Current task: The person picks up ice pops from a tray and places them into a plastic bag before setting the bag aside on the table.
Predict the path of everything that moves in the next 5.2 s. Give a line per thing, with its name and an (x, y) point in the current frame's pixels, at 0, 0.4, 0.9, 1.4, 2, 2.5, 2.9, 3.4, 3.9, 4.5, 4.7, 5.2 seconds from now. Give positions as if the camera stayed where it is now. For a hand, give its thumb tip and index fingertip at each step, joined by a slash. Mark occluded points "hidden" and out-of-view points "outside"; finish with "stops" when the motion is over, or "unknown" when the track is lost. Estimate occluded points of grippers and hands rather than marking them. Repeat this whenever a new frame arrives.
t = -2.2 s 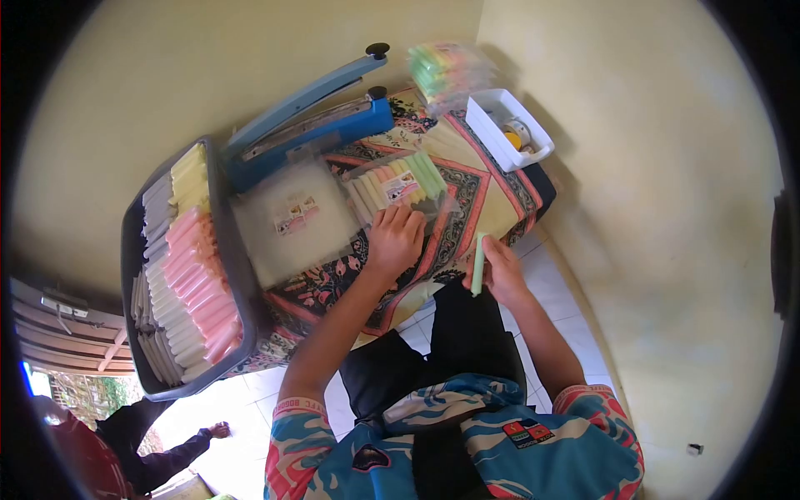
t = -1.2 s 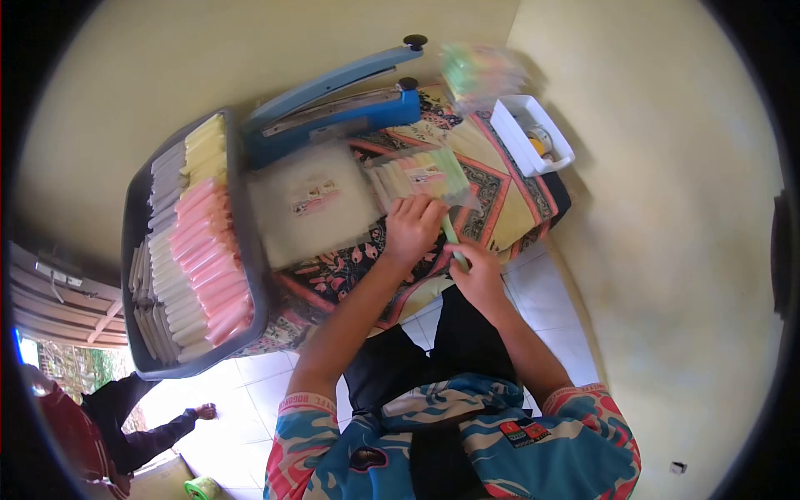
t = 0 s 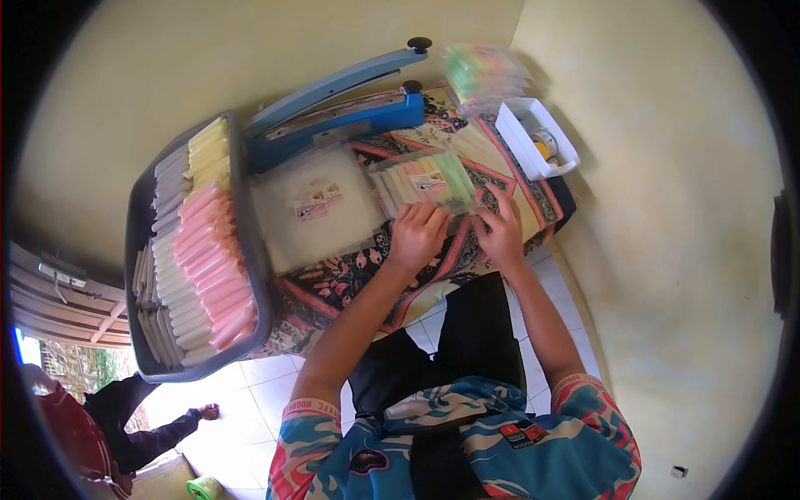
green ice pop: (464, 185) (459, 178) (459, 175) stops
left hand: (448, 220)/(444, 217) (448, 219)/(444, 217) (447, 221)/(444, 218) (449, 222)/(447, 218) (447, 224)/(449, 220) (440, 237)/(451, 224) (356, 297)/(365, 287) (184, 273)/(186, 261) (143, 264)/(142, 259) (142, 267)/(134, 259) (142, 267)/(135, 259) (95, 276)/(89, 262)
right hand: (478, 217)/(476, 209) (469, 212)/(461, 190) (471, 210)/(460, 190) (471, 203)/(463, 189) (472, 206)/(462, 189) (474, 207)/(464, 192) (491, 224)/(490, 213) (494, 228)/(498, 219) (496, 231)/(499, 224) stops

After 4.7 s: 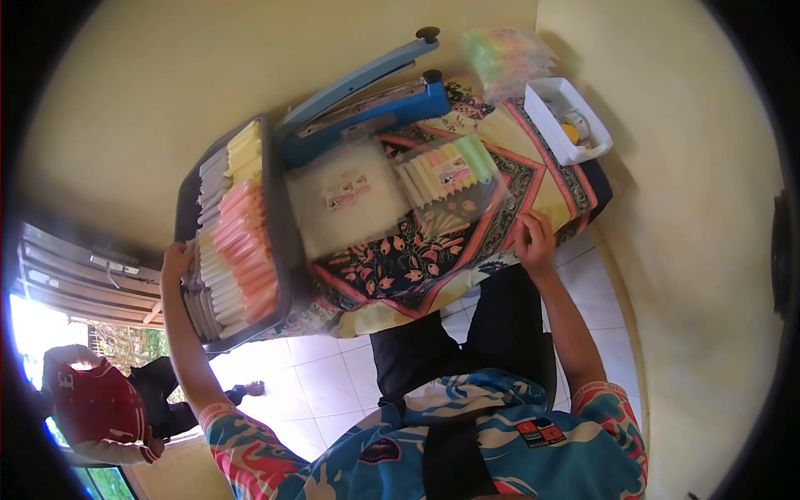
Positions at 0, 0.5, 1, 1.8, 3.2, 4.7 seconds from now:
pale purple ice pop: hidden (144, 249) (435, 273) (498, 251) (471, 241) (421, 195)
pale purple ice pop: hidden (141, 255) (423, 288) hidden hidden (443, 238)
left hand: (190, 255)/(184, 248) (146, 263)/(140, 252) (430, 305)/(421, 278) (440, 239)/(439, 221) (436, 230)/(436, 220) (434, 236)/(440, 225)
right hand: (519, 221)/(520, 214) (522, 222)/(524, 214) (426, 305)/(422, 286) (494, 282)/(496, 251) (477, 268)/(477, 241) (441, 226)/(423, 194)

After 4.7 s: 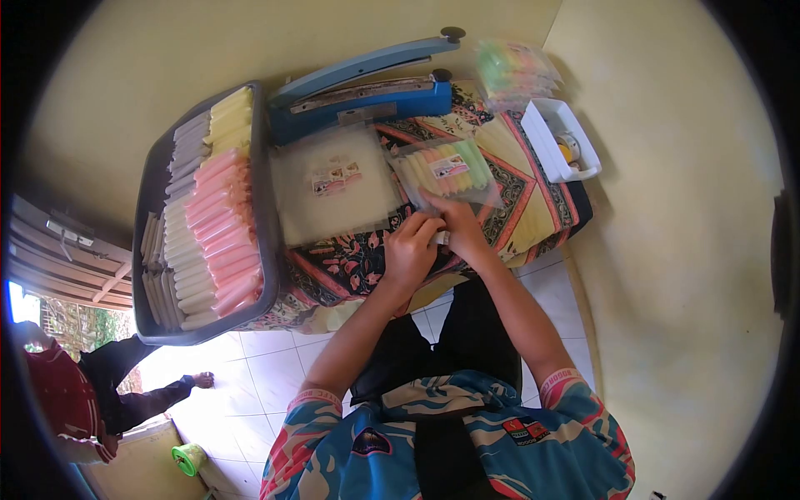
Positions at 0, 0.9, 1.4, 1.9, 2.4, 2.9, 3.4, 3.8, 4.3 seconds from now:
pale purple ice pop: (440, 237) (418, 231) (462, 243) (472, 252) (444, 210) hidden hidden hidden hidden
left hand: (430, 235)/(440, 224) (434, 215)/(434, 218) (455, 229)/(446, 214) (435, 224)/(435, 216) (433, 216)/(432, 214) (434, 218)/(431, 215) (434, 219)/(433, 217) (435, 220)/(433, 216) (420, 264)/(425, 255)
right hand: (435, 225)/(421, 191) (437, 245)/(438, 223) (472, 263)/(473, 249) (484, 275)/(486, 264) (447, 223)/(450, 212) (439, 217)/(434, 191) (438, 206)/(428, 182) (437, 206)/(430, 185) (447, 224)/(437, 199)

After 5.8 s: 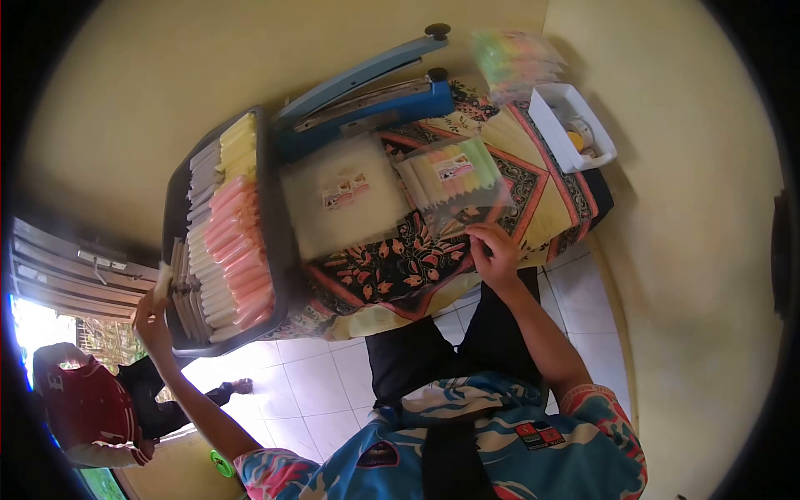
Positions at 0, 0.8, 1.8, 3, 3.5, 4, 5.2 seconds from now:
white ice pop: (164, 281) (458, 263) (465, 217) (433, 189) hidden hidden hidden
white ice pop: (160, 286) (441, 259) (452, 234) (452, 238) (455, 239) (509, 241) (453, 205)
left hand: (160, 301)/(152, 289) (459, 277)/(458, 264) (458, 221)/(446, 207) (449, 215)/(446, 211) stops
right hand: (474, 235)/(472, 228) (468, 295)/(472, 269) (475, 241)/(481, 225) (444, 214)/(456, 221) (456, 256)/(458, 228) (533, 221)/(518, 223) (458, 221)/(460, 203)

